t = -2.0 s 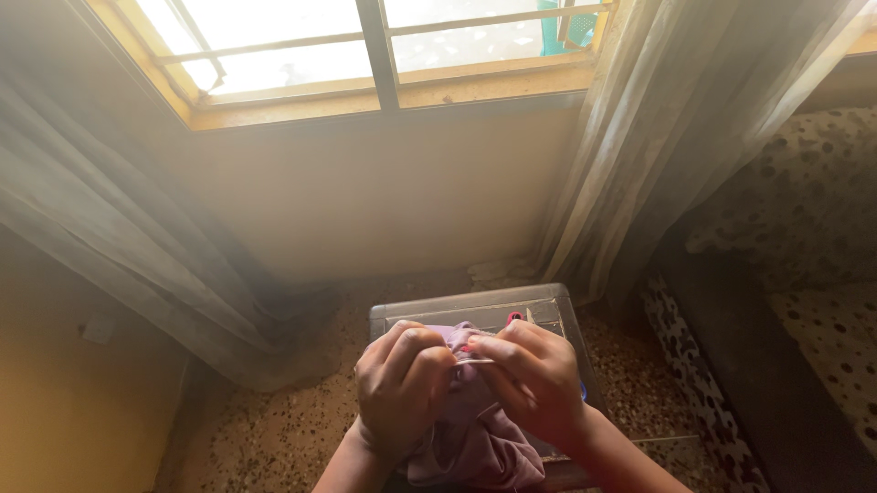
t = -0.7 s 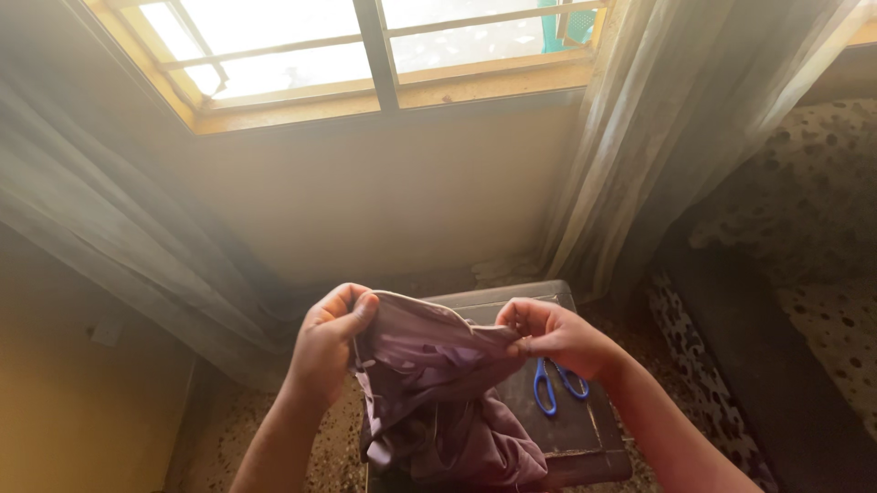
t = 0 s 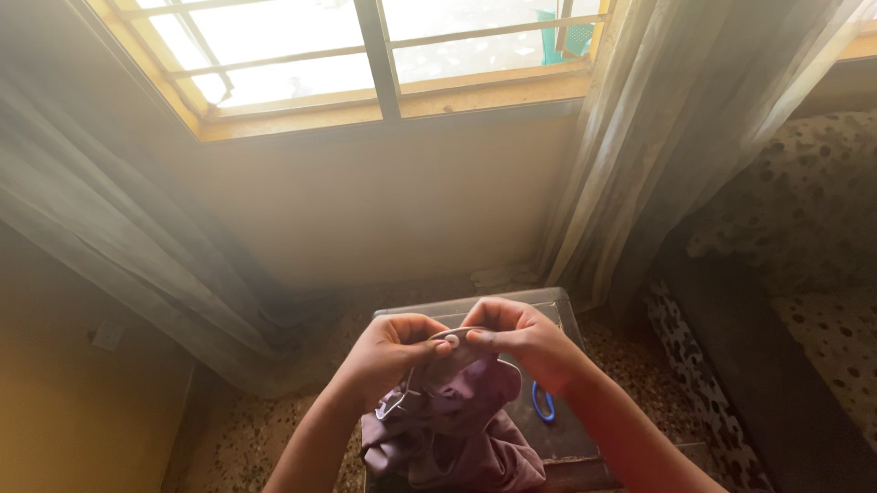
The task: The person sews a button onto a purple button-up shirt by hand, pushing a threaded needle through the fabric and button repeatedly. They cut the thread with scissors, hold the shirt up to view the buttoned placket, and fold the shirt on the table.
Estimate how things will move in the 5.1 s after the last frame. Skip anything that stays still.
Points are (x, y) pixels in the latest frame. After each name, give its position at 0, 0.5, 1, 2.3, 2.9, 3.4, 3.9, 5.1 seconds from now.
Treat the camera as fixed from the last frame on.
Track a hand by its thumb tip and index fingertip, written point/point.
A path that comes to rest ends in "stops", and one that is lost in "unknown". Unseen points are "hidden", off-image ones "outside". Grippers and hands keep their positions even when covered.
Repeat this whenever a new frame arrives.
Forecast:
purple button-up shirt: (449, 415) (457, 412) (459, 413) (456, 397) (455, 396) (451, 410) (454, 398) (458, 388)
left hand: (446, 341)/(452, 341) (450, 334)/(462, 331) (446, 332)/(458, 329) (401, 356)/(397, 357) (397, 359)/(398, 332) (442, 366)/(441, 349) (400, 361)/(395, 352) (328, 355)/(330, 351)
right hand: (472, 334)/(466, 333) (479, 321)/(472, 318) (471, 333)/(460, 322) (540, 294)/(534, 283) (529, 306)/(526, 288) (469, 332)/(467, 329) (521, 300)/(520, 299) (606, 263)/(607, 259)

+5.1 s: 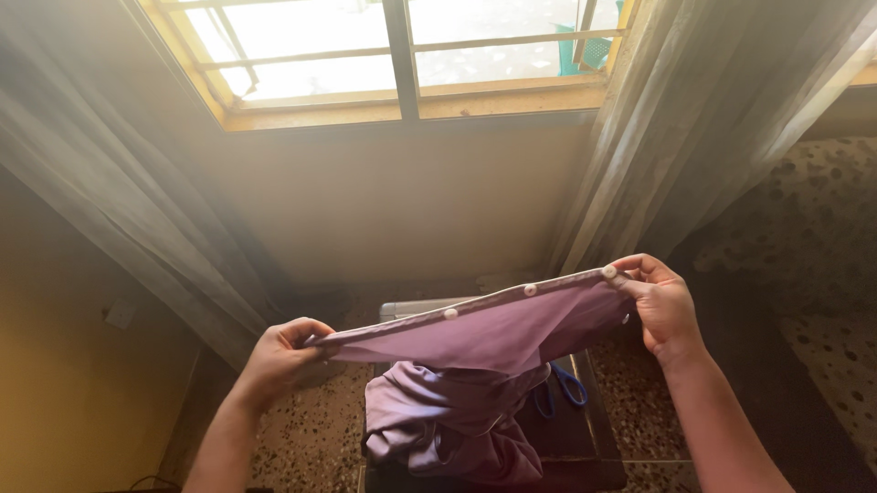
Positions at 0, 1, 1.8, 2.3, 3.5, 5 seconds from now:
purple button-up shirt: (459, 383) (459, 406) (470, 401) (474, 400) (467, 401) (456, 426)
left hand: (335, 343)/(337, 339) (424, 344)/(424, 331) (382, 282)/(353, 236) (478, 344)/(474, 294) (415, 375)/(433, 359) (398, 392)/(394, 366)
right hand: (612, 270)/(613, 266) (478, 329)/(467, 313) (531, 309)/(523, 303) (508, 319)/(494, 311) (453, 403)/(452, 386) (430, 394)/(423, 379)

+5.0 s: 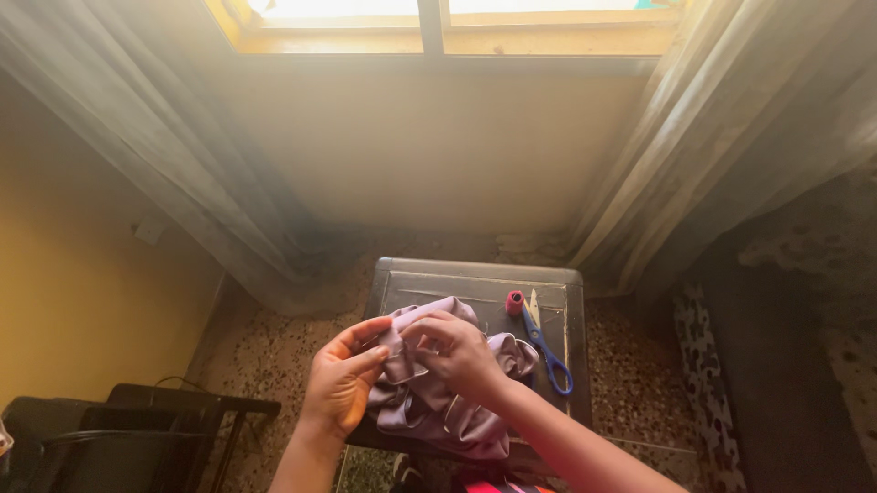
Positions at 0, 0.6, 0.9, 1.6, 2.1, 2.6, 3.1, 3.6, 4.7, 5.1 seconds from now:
purple button-up shirt: (436, 390) (442, 382) (438, 390) (442, 376) (434, 371) stops
blue-handled scissors: (537, 342) (537, 342) (537, 342) (538, 343) (559, 346) (524, 335) (443, 368) (443, 330) (470, 314) (513, 287)
left hand: (383, 349)/(384, 322) (400, 347)/(411, 331) (438, 342)/(432, 334) (383, 329)/(386, 330) (370, 331)/(375, 327) (372, 318)/(374, 316) (393, 295)/(394, 293) (400, 267)/(401, 266) (405, 274)/(407, 273) (324, 251)/(325, 244)
right hand: (413, 356)/(408, 341) (453, 321)/(452, 316) (437, 316)/(436, 312) (525, 386)/(557, 371) (562, 346)/(559, 358) (586, 364)/(520, 381) (516, 395)/(463, 429) (498, 359)/(466, 384) (541, 365)/(479, 387) (547, 353)/(512, 353)

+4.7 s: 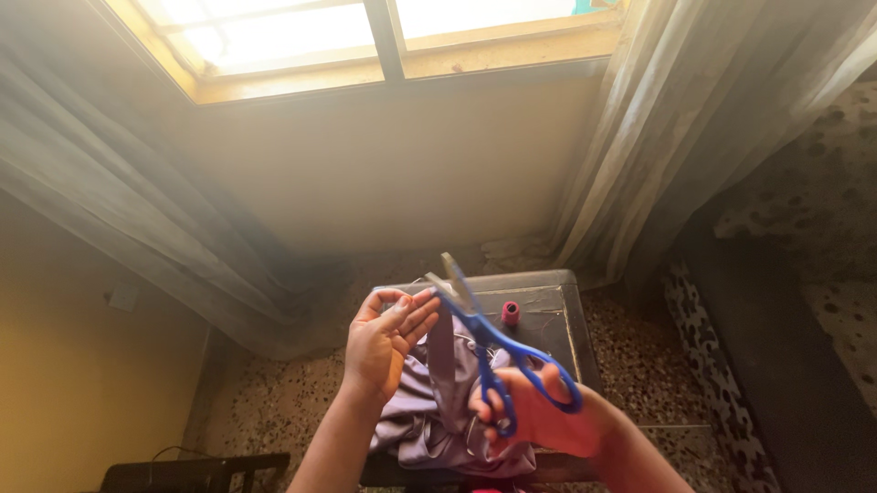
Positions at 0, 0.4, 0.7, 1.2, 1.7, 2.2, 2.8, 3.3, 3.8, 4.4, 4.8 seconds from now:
blue-handled scissors: (488, 337) (524, 302) (507, 299) (548, 304) (552, 317) (555, 311) (553, 334) (545, 340) stops
short scrap of pale thread: hidden (331, 295) (293, 273) hidden hidden hidden hidden hidden hidden hidden hidden
left hand: (402, 301)/(403, 299) (315, 290)/(315, 283) (310, 283)/(280, 263) (409, 307)/(399, 302) (495, 334)/(494, 335) (518, 320)/(519, 312) (459, 363)/(453, 360) (477, 396)/(483, 394) (462, 384)/(490, 357) (337, 349)/(338, 349) (295, 335)/(297, 335)
right hand: (556, 370)/(497, 403) (558, 357)/(523, 363) (541, 354)/(508, 352) (537, 344)/(539, 347) (535, 350)/(562, 368) (554, 336)/(562, 352) (549, 371)/(557, 357) (517, 375)/(501, 353) (541, 370)/(536, 371) (629, 321)/(634, 317) (634, 302)/(634, 294)

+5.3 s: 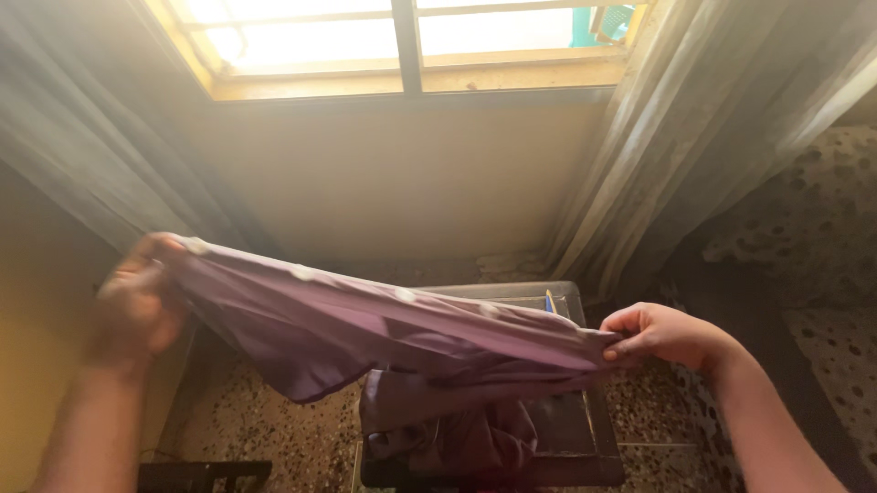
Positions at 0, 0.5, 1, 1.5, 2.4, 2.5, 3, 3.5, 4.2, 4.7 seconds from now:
purple button-up shirt: (418, 353) (401, 338) (409, 349) (430, 380) (455, 397) (454, 396) (450, 397) (453, 394) (463, 391) (462, 365)
left hand: (166, 248)/(175, 247) (131, 236)/(153, 232) (284, 272)/(312, 267) (509, 409)/(502, 400) (420, 412)/(414, 363) (432, 409)/(423, 380) (490, 481)/(513, 476) (448, 378)/(424, 375) (451, 350)/(461, 345) (388, 307)/(367, 289)
right hand: (609, 356)/(603, 353) (560, 267)/(527, 254) (441, 215)/(432, 218) (486, 361)/(475, 358) (462, 391)/(474, 371) (466, 381)/(474, 368) (493, 338)/(493, 338) (460, 410)/(474, 401) (517, 335)/(499, 305) (517, 318)/(511, 307)

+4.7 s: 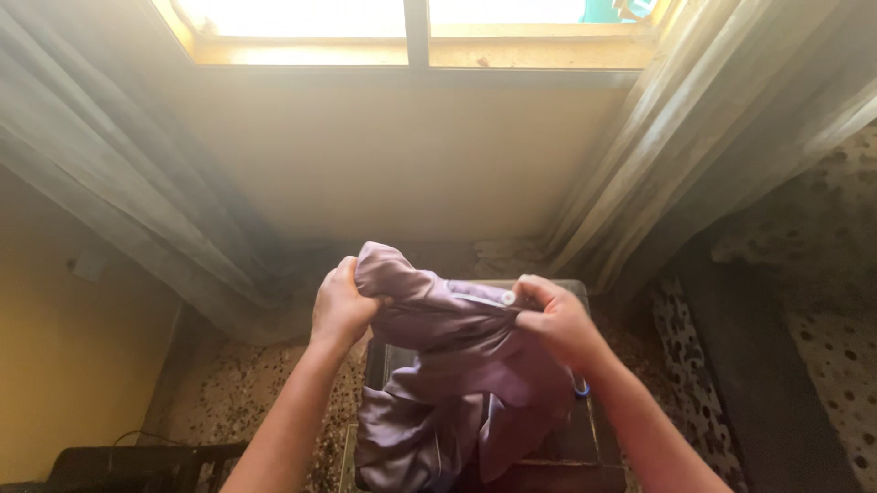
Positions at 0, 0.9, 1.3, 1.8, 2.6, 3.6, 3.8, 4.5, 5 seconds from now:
purple button-up shirt: (463, 367) (464, 353) (453, 346) (444, 327) (414, 352) (432, 351) (447, 387) (442, 346) (468, 341)
left hand: (385, 297)/(363, 279) (441, 356)/(442, 301) (370, 345)/(372, 321) (340, 333)/(338, 305) (346, 246)/(359, 239) (315, 224)/(318, 222) (380, 242)/(386, 240) (276, 247)/(300, 242) (263, 245)/(269, 229)
right hand: (521, 318)/(515, 305) (498, 279)/(499, 252) (517, 253)/(531, 231) (481, 249)/(486, 221) (409, 347)/(422, 305) (471, 263)/(472, 254) (412, 354)/(424, 316) (525, 331)/(511, 329) (581, 308)/(555, 284)

